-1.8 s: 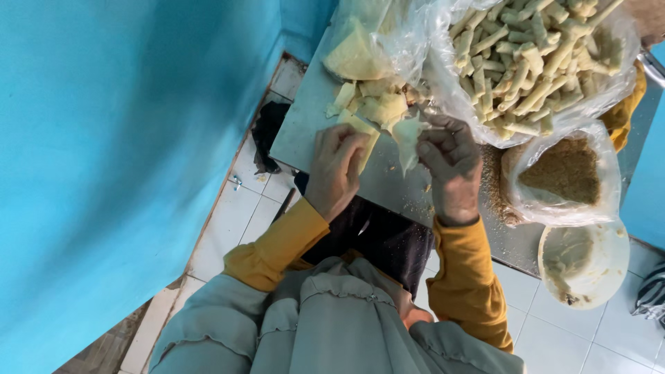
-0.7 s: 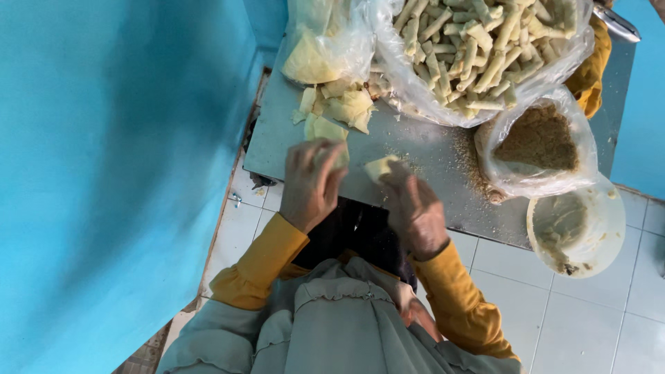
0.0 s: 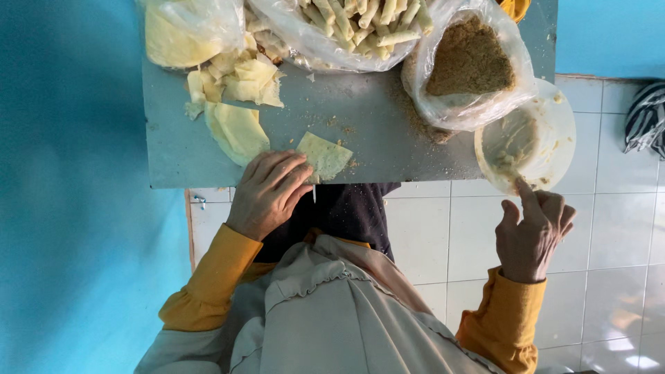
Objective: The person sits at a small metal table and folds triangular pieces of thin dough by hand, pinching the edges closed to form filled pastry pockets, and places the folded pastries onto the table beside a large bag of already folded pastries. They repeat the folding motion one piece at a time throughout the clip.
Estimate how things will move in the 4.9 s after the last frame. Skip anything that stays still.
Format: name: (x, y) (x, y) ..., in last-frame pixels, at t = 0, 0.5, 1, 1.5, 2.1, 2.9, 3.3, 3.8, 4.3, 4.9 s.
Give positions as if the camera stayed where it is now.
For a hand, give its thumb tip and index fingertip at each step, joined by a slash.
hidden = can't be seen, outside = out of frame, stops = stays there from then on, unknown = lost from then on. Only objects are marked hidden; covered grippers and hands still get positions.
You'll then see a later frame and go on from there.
triangular dough wrapper: (322, 157) (326, 158) (331, 157) (329, 158) (330, 158) (323, 159) (314, 160) (324, 158) (320, 155) (317, 141)
left hand: (310, 186)/(308, 168) (312, 187)/(311, 169) (318, 190)/(316, 172) (320, 189)/(319, 170) (319, 189)/(318, 171) (304, 175)/(289, 163) (301, 172)/(290, 165) (306, 168)/(297, 165) (314, 185)/(315, 165) (317, 170)/(319, 156)
right hand: (504, 208)/(515, 186) (508, 203)/(511, 187) (406, 157)/(358, 139) (351, 148)/(332, 129) (475, 79)/(472, 65) (499, 63)/(524, 48) (323, 160)/(326, 146) (357, 149)/(355, 141) (356, 156)/(333, 135) (324, 158)/(310, 133)

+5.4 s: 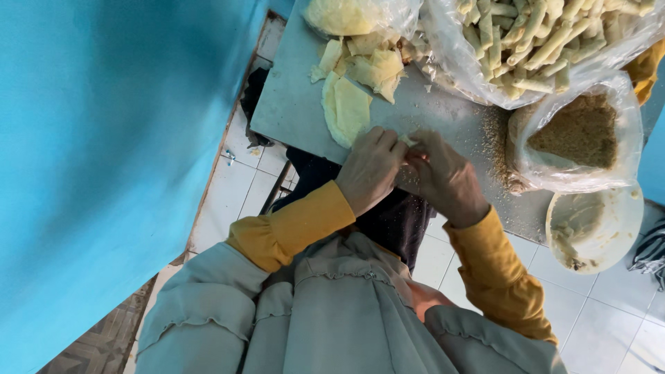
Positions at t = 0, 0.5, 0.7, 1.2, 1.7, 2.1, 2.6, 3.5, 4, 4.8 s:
left hand: (398, 164)/(398, 154) (393, 163)/(396, 153) (390, 156)/(397, 146) (390, 157)/(393, 146) (389, 180)/(394, 147) (369, 130)/(368, 87) (338, 105)/(347, 82) (382, 175)/(388, 145) (380, 187)/(381, 167) (381, 184)/(383, 168)
right hand: (409, 157)/(415, 139) (415, 158)/(418, 140) (410, 151)/(421, 117) (406, 156)/(411, 130) (410, 179)/(411, 147) (429, 147)/(429, 106) (513, 73)/(516, 26) (418, 167)/(402, 143) (560, 280)/(577, 264) (450, 170)/(417, 143)

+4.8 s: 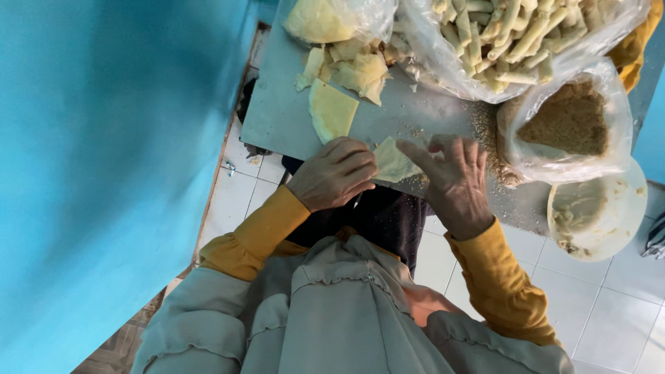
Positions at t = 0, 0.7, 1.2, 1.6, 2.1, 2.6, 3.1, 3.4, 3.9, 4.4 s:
triangular dough wrapper: (393, 161) (396, 163) (394, 162) (392, 162) (386, 158) (394, 160) (397, 159) (396, 158) (392, 151) (390, 147)
left hand: (372, 187)/(373, 172) (373, 188)/(373, 170) (371, 182)/(370, 165) (369, 175)/(359, 161) (366, 174)/(359, 166) (376, 172)/(376, 163) (378, 189)/(389, 168) (375, 188)/(390, 167) (380, 179)/(391, 162) (384, 176)/(387, 159)
right hand: (441, 169)/(406, 145) (486, 170)/(450, 156) (520, 124)/(546, 108) (560, 117)/(588, 103) (402, 181)/(394, 166) (424, 169)/(423, 143) (422, 169)/(424, 138) (417, 173)/(421, 137) (397, 182)/(400, 146) (401, 166)/(398, 132)

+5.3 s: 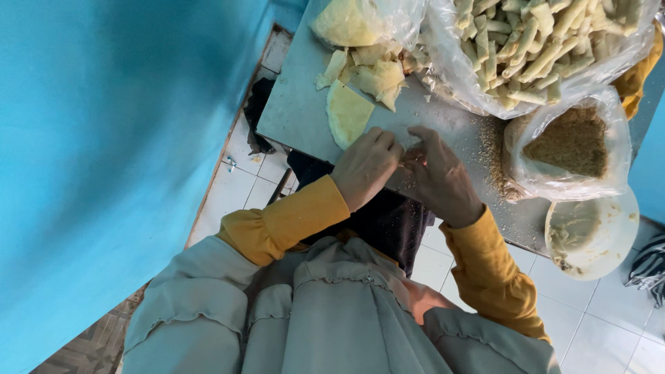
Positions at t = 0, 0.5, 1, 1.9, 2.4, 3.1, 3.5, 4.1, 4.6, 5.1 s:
stack of yellow dough wrappers: (348, 113) (348, 113) (352, 118) (345, 137) (433, 181) (399, 138) (397, 152) (355, 117) (360, 120) (360, 120)
triangular dough wrapper: (403, 159) (402, 164) (410, 142) hidden hidden hidden hidden hidden hidden hidden
left hand: (386, 164)/(391, 156) (391, 187)/(396, 157) (342, 118)/(342, 81) (326, 100)/(333, 87) (331, 103)/(337, 85) (381, 154)/(397, 149) (389, 159)/(399, 153) (375, 179)/(382, 151) (367, 191)/(375, 172) (369, 189)/(380, 175)
right hand: (409, 160)/(410, 131) (409, 175)/(412, 146) (407, 137)/(415, 102) (350, 143)/(365, 101) (458, 169)/(465, 144) (396, 157)/(426, 126) (408, 165)/(427, 135) (401, 180)/(406, 163) (533, 261)/(550, 237) (538, 256)/(543, 244)

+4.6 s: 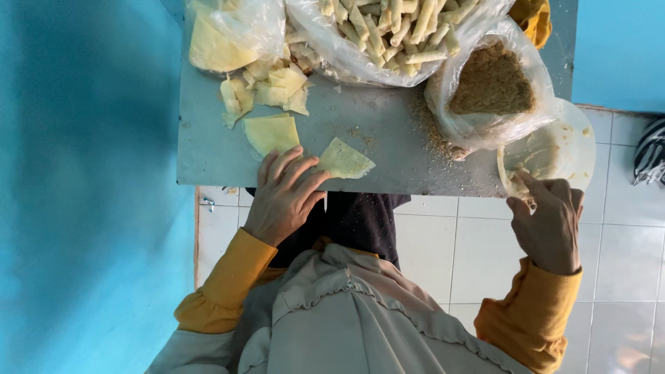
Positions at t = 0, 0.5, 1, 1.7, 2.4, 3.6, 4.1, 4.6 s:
triangular dough wrapper: (344, 160) (346, 159) (351, 158) (355, 158) (352, 158) (353, 157) (357, 153) (357, 153)
left hand: (325, 194)/(325, 173) (325, 192)/(330, 175) (334, 189)/(336, 175) (338, 188)/(338, 170) (329, 184)/(334, 167) (337, 168)/(331, 162) (341, 187)/(349, 163) (345, 185)/(350, 160)
right hand: (512, 205)/(520, 176) (515, 199)/(515, 186) (396, 164)/(370, 147) (390, 155)/(354, 141) (457, 75)/(471, 41) (379, 152)/(374, 142) (380, 154)/(378, 132) (386, 156)/(374, 122)

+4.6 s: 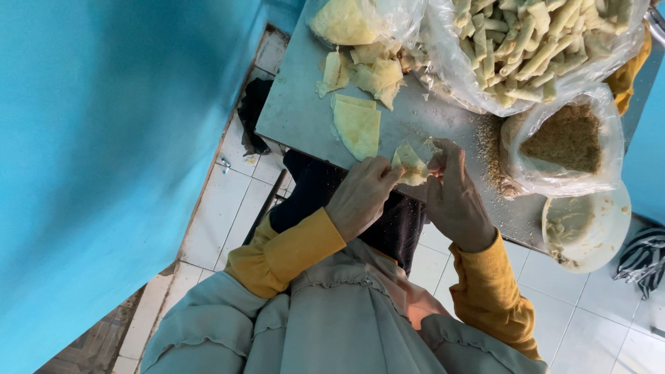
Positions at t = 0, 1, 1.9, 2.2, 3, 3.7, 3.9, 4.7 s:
triangular dough wrapper: (409, 165) (404, 152) (406, 146) (409, 149) (404, 140) hidden hidden hidden
left hand: (387, 191)/(402, 169) (391, 180)/(397, 168) (389, 162)/(391, 154) (391, 160)/(390, 154) (347, 117)/(351, 82) (324, 103)/(333, 87) (347, 115)/(339, 95) (373, 191)/(378, 174)
right hand: (435, 176)/(438, 142) (410, 163)/(414, 137) (412, 159)/(420, 135) (407, 155)/(415, 128) (409, 138)/(417, 109) (361, 116)/(370, 91) (368, 117)/(378, 96) (435, 196)/(437, 186)

